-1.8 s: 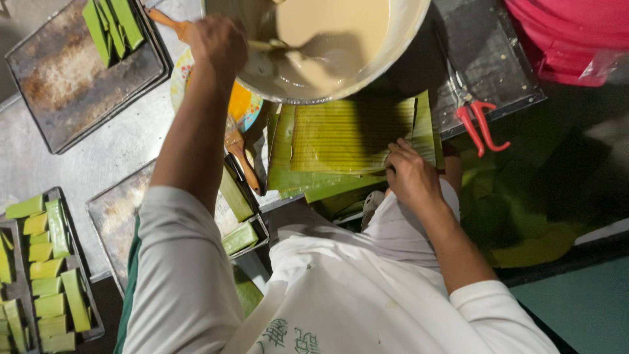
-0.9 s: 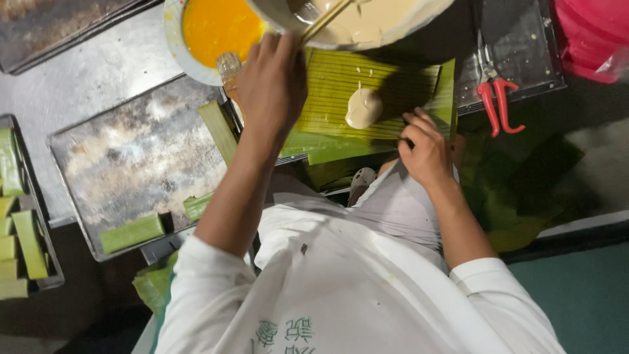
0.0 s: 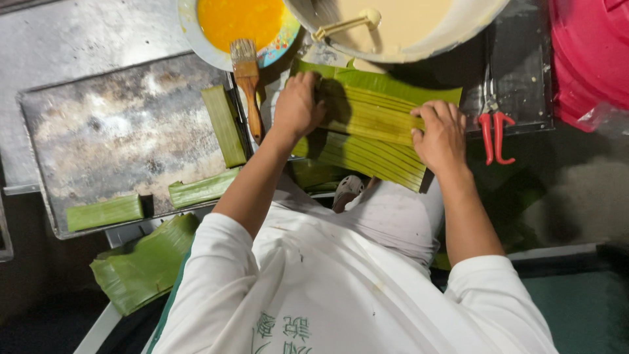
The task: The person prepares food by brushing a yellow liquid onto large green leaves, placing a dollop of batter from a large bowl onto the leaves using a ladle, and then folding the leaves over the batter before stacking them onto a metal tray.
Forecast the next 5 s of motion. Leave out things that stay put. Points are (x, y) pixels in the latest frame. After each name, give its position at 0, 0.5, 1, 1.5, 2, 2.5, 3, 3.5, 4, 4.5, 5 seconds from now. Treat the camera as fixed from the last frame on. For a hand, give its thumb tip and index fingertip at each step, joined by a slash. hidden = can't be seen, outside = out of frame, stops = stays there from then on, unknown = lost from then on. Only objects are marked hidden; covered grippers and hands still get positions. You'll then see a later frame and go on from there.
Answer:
wooden-handled pastry brush: (248, 84) (248, 84) (248, 84) (248, 84) (248, 84) (248, 84) (248, 84) (248, 84) (242, 97) (331, 165) (311, 159)
yellow-green banana leaf piece: (369, 116) (365, 126) (362, 121) (366, 125) (367, 123) (367, 128) (184, 136) (149, 131) (202, 143) stops
yellow-green banana leaf piece: (369, 152) (369, 152) (369, 152) (369, 152) (369, 152) (369, 152) (369, 152) (369, 152) (369, 152) (356, 126) (359, 127)
left hand: (325, 105)/(317, 81) (314, 111)/(316, 105) (396, 165)/(394, 119) (371, 141)/(342, 102) (334, 101)/(332, 87) (337, 137)/(337, 115) (186, 168)/(182, 155) (191, 152)/(177, 136) (244, 117)/(233, 92) (322, 184)/(324, 159) (299, 188)/(303, 170)
right hand: (414, 132)/(416, 115) (413, 132)/(417, 127) (415, 140)/(417, 119) (402, 140)/(401, 131) (402, 143)/(401, 132) (404, 122)/(401, 116) (182, 112)/(174, 95) (261, 156)/(257, 143) (375, 174)/(382, 166) (385, 172)/(390, 169) (389, 171)/(391, 168)

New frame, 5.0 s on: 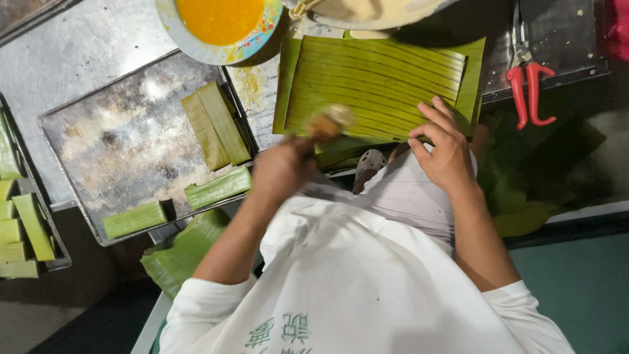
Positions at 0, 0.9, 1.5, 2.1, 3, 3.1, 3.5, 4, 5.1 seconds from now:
small cream plastic ladle: (305, 6) outside (351, 101) (348, 51) outside stops
wooden-handled pastry brush: (321, 131) (237, 69) stops
yellow-green banana leaf piece: (375, 90) (384, 84) (384, 84) (389, 93) (376, 102) (374, 98) (359, 95) (363, 99) (328, 100)
left hand: (310, 165)/(313, 144) outside (312, 119)/(305, 114) (347, 104)/(346, 62) (322, 88)/(318, 80) (318, 99)/(318, 95) (422, 144)/(412, 78) (350, 106)/(329, 78) (285, 118)/(283, 99)
right hand: (411, 139)/(413, 136) (413, 142)/(418, 137) (415, 136)/(421, 132) (428, 139)/(429, 134) (432, 100)/(431, 91) (432, 102)/(431, 94) (425, 106)/(436, 83) (412, 115)/(411, 102) (351, 90)/(356, 61)

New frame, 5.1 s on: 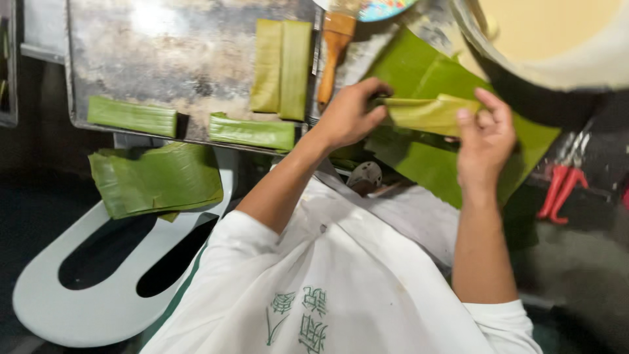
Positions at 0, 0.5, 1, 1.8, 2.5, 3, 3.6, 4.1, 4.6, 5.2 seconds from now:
small cream plastic ladle: (488, 15) (488, 15) (488, 15) (488, 15) (488, 15) (488, 15) outside (441, 126) (532, 19) (505, 10)
wooden-handled pastry brush: (336, 41) (336, 41) (336, 41) (383, 39) (396, 109) (425, 23) stops
yellow-green banana leaf piece: (428, 114) (244, 59) (229, 48) stops
green banana leaf piece: (432, 157) (432, 157) (432, 157) (461, 121) (464, 122) (482, 124) (482, 124) (482, 124) (482, 124) (451, 128)
left hand: (378, 111)/(384, 93) (210, 87)/(200, 74) (289, 79)/(275, 51) (383, 78)/(385, 49) (367, 133)/(377, 120) outside outside (409, 126)/(407, 117) (486, 26)/(506, 9) (412, 95)/(421, 77)
right hand: (455, 116)/(472, 93) (227, 30)/(218, 8) (386, 187)/(405, 154) (460, 176)/(471, 163) (465, 177)/(476, 167) (464, 175)/(467, 173) (461, 179)/(466, 177) (465, 175)/(470, 164) (475, 181)/(476, 173) (497, 151)/(508, 135)

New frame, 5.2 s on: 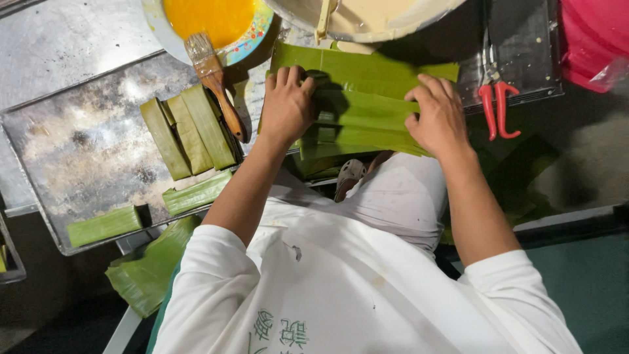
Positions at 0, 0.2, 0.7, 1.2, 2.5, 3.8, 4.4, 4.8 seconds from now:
wooden-handled pastry brush: (213, 81) (213, 81) (213, 81) (213, 81) (213, 81) (79, 83) (298, 101) (317, 93)
green banana leaf piece: (364, 113) (367, 106) (371, 116) (362, 102) (301, 99) (118, 140) stops
green banana leaf piece: (369, 71) (369, 71) (369, 71) (369, 71) (369, 71) (369, 71) (341, 84) (320, 86)
left hand: (314, 104)/(312, 86) (324, 101)/(324, 70) (375, 144)/(371, 97) (383, 137)/(351, 85) (249, 128)/(245, 105) (192, 101)/(155, 73) (313, 138)/(304, 109) (326, 130)/(322, 106)
right hand: (413, 113)/(413, 95) (412, 113)/(414, 90) (404, 124)/(406, 105) (393, 119)/(391, 106) (307, 85)/(306, 61) (363, 151)/(366, 127) (366, 135)/(370, 115) (377, 134)/(380, 118)

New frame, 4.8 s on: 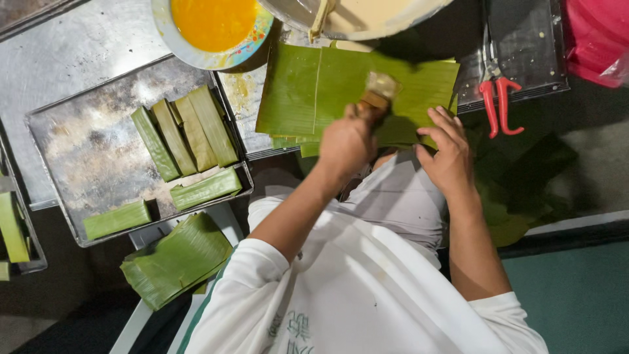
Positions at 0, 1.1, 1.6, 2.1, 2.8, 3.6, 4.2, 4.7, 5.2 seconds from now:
small cream plastic ladle: (320, 17) (316, 19) (363, 29) (368, 117) (349, 15) stops
wooden-handled pastry brush: (371, 106) (247, 87) stops
green banana leaf piece: (356, 95) (364, 109) (364, 109) (371, 101) (370, 99) (386, 109) (374, 108) (379, 108) (379, 107)
left hand: (367, 140)/(364, 116) outside (334, 13)/(328, 12) (346, 126)/(339, 124) (339, 140)/(341, 126) (345, 100)/(345, 78) (422, 159)/(417, 98) (390, 140)/(358, 92) (345, 94)/(339, 85)
right hand: (416, 145)/(422, 130) (425, 150)/(428, 147) (425, 148)/(430, 145) (427, 144)/(433, 136) (432, 141)/(436, 135) (434, 116)/(435, 95) (432, 121)/(437, 95) (421, 127)/(418, 112) (421, 124)/(418, 111)

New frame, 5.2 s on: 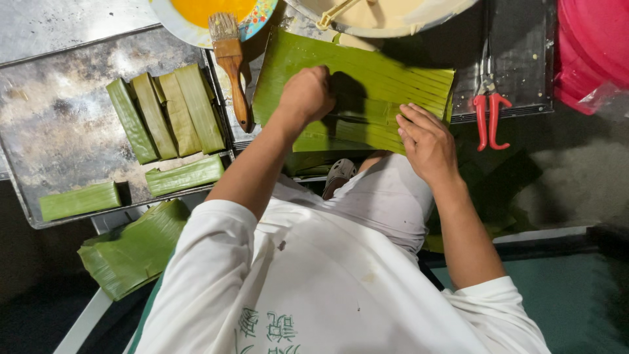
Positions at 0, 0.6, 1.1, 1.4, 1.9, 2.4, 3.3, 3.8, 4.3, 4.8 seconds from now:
small cream plastic ladle: (339, 10) (339, 10) (339, 10) (339, 10) (339, 10) (339, 10) (339, 10) (339, 10) (335, 31) (331, 50)
wooden-handled pastry brush: (231, 65) (231, 65) (231, 65) (231, 65) (231, 65) (212, 64) (345, 146) (231, 92) (240, 106) (240, 106)
green banana leaf piece: (362, 110) (380, 116) (163, 125) (115, 148) (107, 138) (107, 138) (107, 138) (107, 138) hidden hidden
left hand: (330, 93)/(325, 84) (343, 123)/(345, 99) (125, 176)/(120, 166) (79, 189)/(62, 182) (137, 133)/(116, 116) (217, 91)/(206, 66) (327, 163)/(329, 144) (230, 97)/(225, 87) unknown
right hand: (401, 129)/(399, 116) (411, 123)/(407, 111) (134, 111)/(120, 79) (76, 128)/(64, 121) (264, 156)/(260, 132) (364, 168)/(367, 151) (375, 171)/(376, 154) (377, 168)/(378, 161) stops

